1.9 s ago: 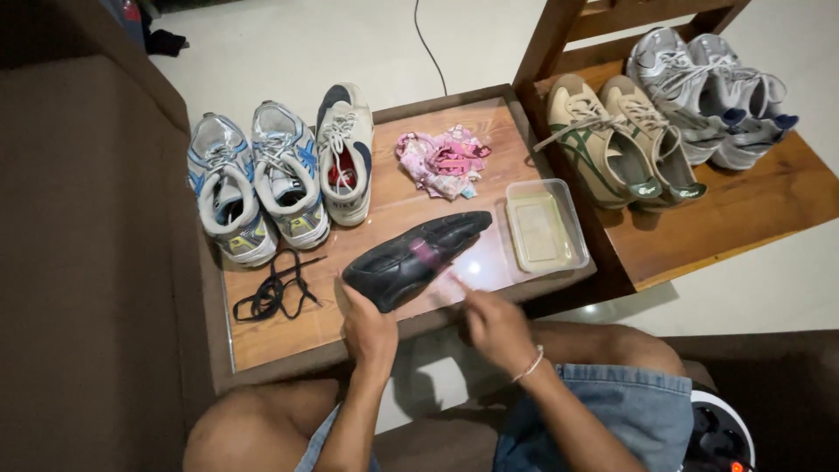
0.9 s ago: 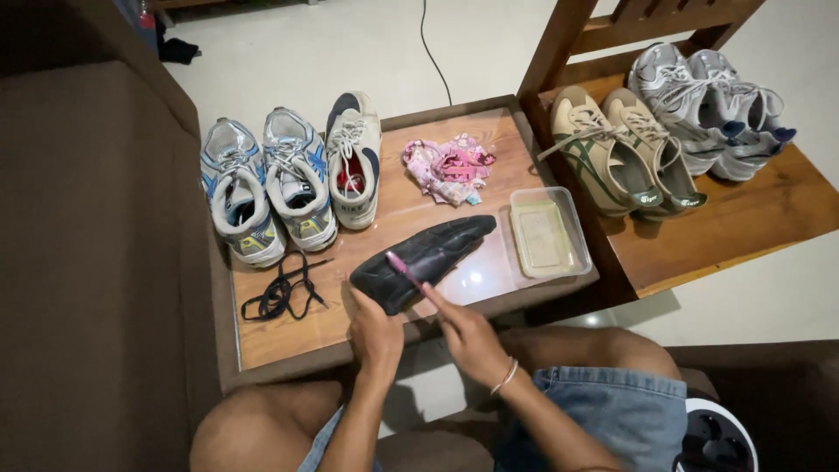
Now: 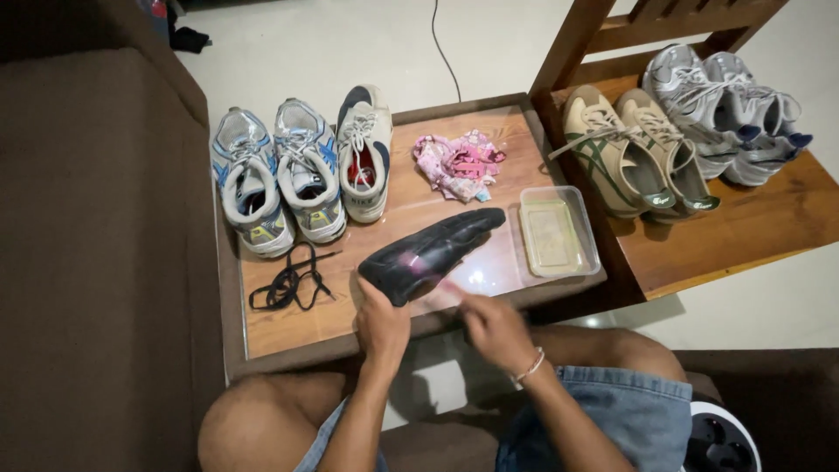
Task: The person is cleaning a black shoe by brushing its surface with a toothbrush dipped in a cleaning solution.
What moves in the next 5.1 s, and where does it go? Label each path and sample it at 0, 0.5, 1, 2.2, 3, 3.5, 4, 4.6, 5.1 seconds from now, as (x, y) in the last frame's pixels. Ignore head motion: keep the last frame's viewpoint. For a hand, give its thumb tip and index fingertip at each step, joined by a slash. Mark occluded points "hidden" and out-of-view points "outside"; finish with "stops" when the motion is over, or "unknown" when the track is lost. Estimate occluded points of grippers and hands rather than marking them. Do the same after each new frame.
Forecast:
pink toothbrush: (434, 278) (471, 252) (452, 271) (498, 237) (427, 289) (481, 241) (448, 270) (465, 256) (450, 269)
right hand: (466, 315)/(451, 301) (492, 294)/(484, 283) (477, 303)/(464, 294) (511, 284)/(506, 252) (467, 320)/(447, 297) (504, 291)/(495, 262) (484, 304)/(465, 278) (495, 297)/(481, 271) (481, 306)/(464, 279)

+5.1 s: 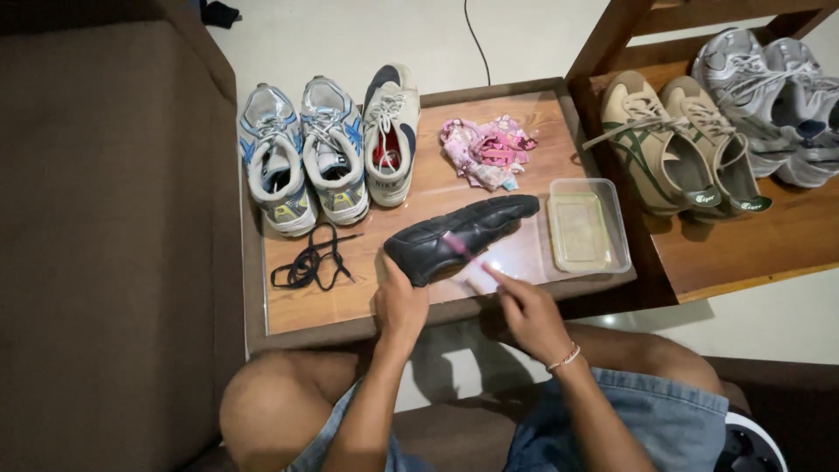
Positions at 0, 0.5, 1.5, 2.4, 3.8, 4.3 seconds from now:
pink toothbrush: (472, 257) (486, 246) (475, 257) (510, 232) (476, 253) (482, 246)
right hand: (502, 297)/(485, 268) (510, 292)/(498, 260) (501, 296)/(485, 265) (528, 280)/(517, 246) (504, 295)/(490, 265) (505, 290)/(496, 265)

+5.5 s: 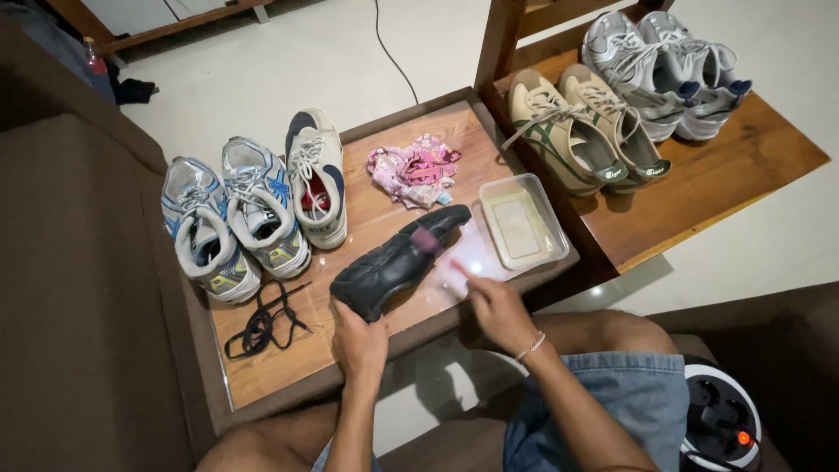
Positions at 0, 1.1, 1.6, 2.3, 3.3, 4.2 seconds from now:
pink toothbrush: (442, 254) (529, 237) (534, 243) (410, 279) (396, 288) (446, 251)
right hand: (475, 293)/(458, 267) (542, 272)/(539, 242) (543, 275)/(542, 247) (451, 314)/(429, 286) (436, 315)/(414, 289) (470, 293)/(456, 272)

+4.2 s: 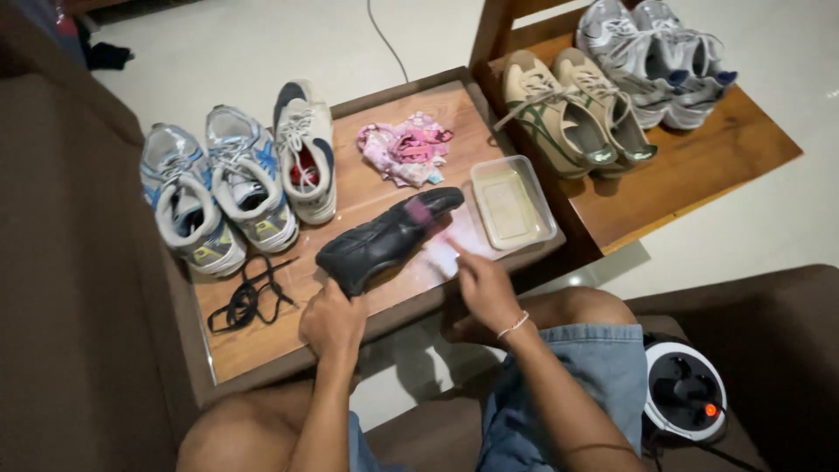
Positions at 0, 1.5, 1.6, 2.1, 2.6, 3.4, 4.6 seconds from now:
pink toothbrush: (437, 228) (397, 250) (385, 250) (396, 241) (375, 266) (418, 231) (419, 250)
right hand: (459, 270)/(445, 250) (422, 284)/(401, 256) (417, 288)/(395, 255) (426, 282)/(405, 248) (415, 296)/(391, 270) (448, 277)/(431, 250) (452, 274)/(438, 251)

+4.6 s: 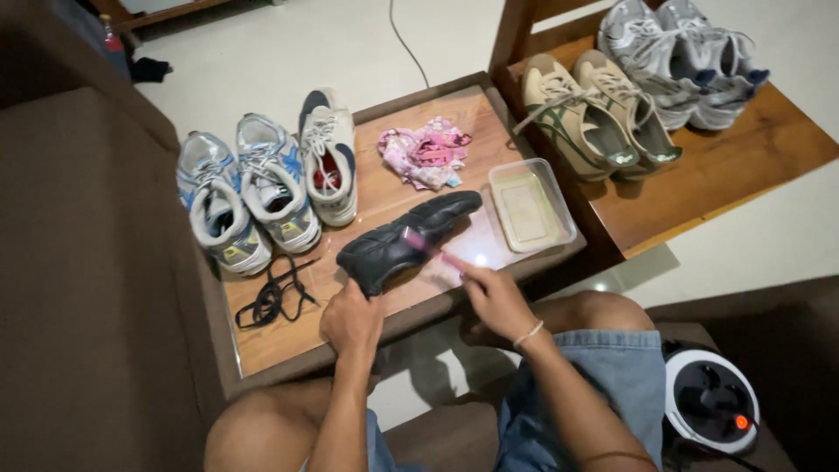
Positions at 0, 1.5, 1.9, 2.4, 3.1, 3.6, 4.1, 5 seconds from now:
pink toothbrush: (435, 252) (414, 273) (417, 270) (461, 239) (522, 207) (526, 221) (523, 227) (428, 252)
right hand: (467, 276)/(454, 253) (437, 285)/(430, 289) (447, 273)/(441, 281) (482, 266)/(476, 277) (535, 237)/(524, 247) (539, 250)/(541, 246) (535, 252)/(533, 246) (456, 270)/(444, 277)

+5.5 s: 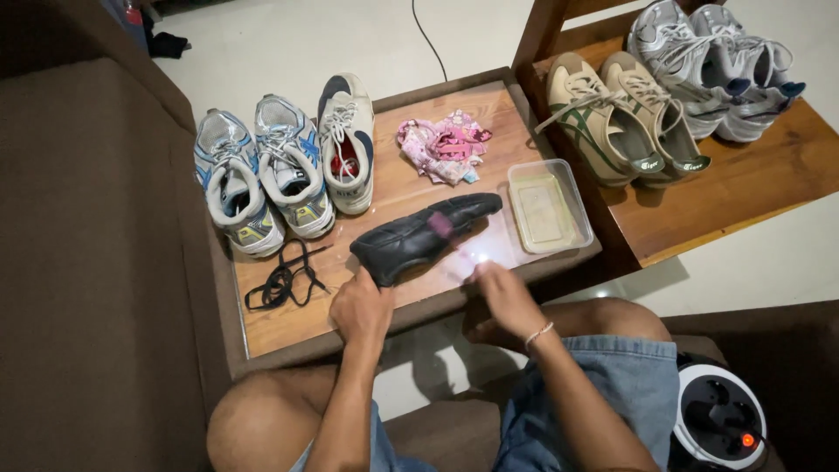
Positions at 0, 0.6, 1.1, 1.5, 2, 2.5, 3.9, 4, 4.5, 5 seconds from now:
pink toothbrush: (458, 244) (467, 233) (445, 234) (420, 255) (470, 223) (451, 247) (450, 230) (430, 253) (446, 235) (456, 244)
right hand: (481, 269)/(472, 284) (486, 261)/(476, 274) (463, 261)/(452, 272) (448, 275)/(440, 282) (488, 253)/(475, 257) (481, 266)/(470, 269) (472, 256)/(462, 258) (458, 265)/(449, 269) (472, 264)/(461, 255) (494, 256)/(482, 253)

